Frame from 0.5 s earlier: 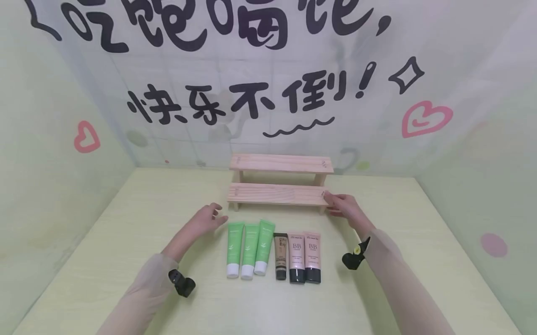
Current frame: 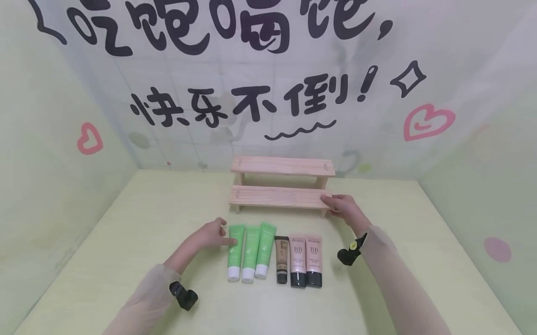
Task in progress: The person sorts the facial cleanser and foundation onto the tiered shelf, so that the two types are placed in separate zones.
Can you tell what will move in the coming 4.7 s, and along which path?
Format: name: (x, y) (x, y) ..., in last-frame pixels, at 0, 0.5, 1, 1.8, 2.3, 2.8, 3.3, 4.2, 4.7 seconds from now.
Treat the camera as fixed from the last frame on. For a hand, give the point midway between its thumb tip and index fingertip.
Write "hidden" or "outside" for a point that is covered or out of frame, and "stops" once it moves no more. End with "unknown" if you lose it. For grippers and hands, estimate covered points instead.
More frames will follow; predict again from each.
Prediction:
green facial cleanser tube: (235, 252) (235, 252) (238, 252) (238, 245) (245, 234) (254, 221) (269, 206) (288, 187) (294, 177)
left hand: (231, 235) (235, 247) (238, 255) (238, 247) (245, 236) (256, 222) (271, 207) (290, 188) (296, 177)

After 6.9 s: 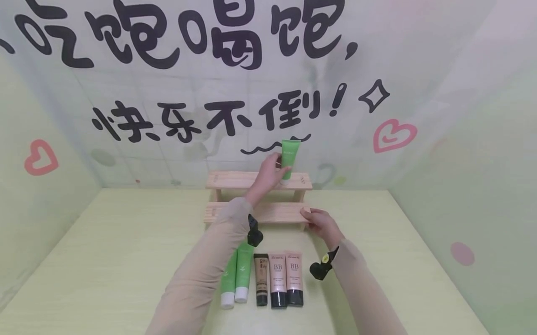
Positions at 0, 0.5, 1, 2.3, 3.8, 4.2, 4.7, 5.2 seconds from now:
left hand: (289, 162) (279, 170) (261, 184) (222, 239) (232, 274) (230, 274) (228, 276) (228, 268)

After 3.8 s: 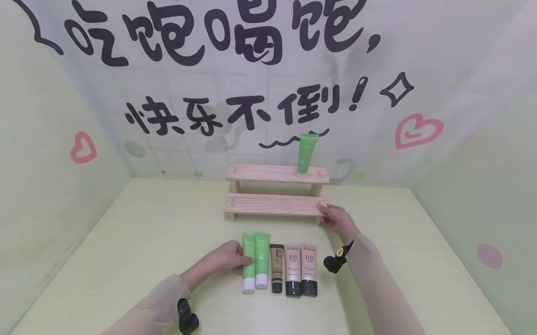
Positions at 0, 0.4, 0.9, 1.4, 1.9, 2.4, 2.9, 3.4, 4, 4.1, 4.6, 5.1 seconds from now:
green facial cleanser tube: (248, 262) (248, 263) (246, 264) (247, 258) (248, 246) (246, 243) (245, 235) (248, 226) (253, 206) (254, 202) (261, 186) (268, 166)
left hand: (249, 263) (248, 263) (246, 264) (246, 257) (247, 246) (245, 242) (245, 234) (247, 225) (251, 204) (253, 200) (260, 183) (267, 165)

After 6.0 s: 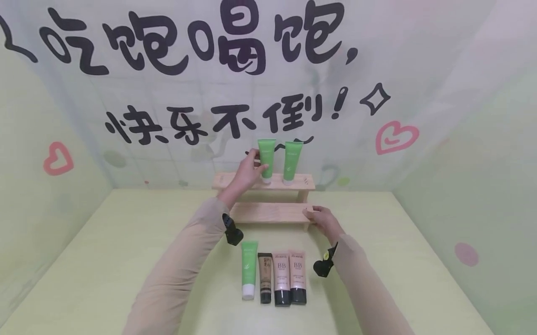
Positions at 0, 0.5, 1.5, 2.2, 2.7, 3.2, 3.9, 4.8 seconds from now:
left hand: (266, 158) (267, 161) (250, 187) (242, 233) (240, 263) (247, 267) (252, 279) (245, 273)

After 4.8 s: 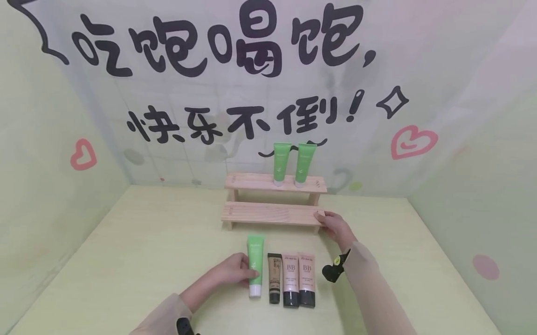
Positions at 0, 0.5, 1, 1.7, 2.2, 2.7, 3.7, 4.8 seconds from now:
green facial cleanser tube: (255, 266) (254, 243) (255, 220) (253, 197) (249, 171) (249, 162) stops
left hand: (256, 273) (256, 250) (256, 228) (253, 202) (249, 175) (249, 164) (242, 169) (262, 248)

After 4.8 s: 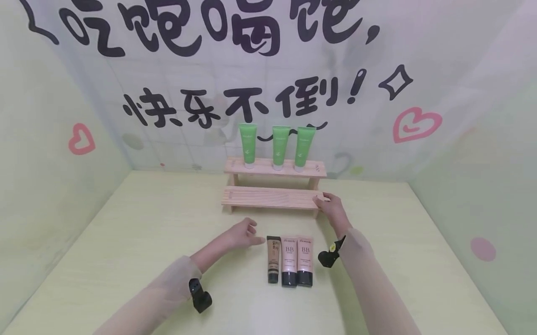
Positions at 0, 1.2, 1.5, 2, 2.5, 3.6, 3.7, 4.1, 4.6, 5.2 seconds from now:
brown foundation tube with black cap: (274, 260) (277, 258) (277, 258) (274, 246) (279, 227) (300, 188) (303, 188) stops
left hand: (261, 233) (280, 267) (279, 268) (276, 253) (283, 231) (303, 189) (304, 187) (306, 186) (305, 191) (293, 204)

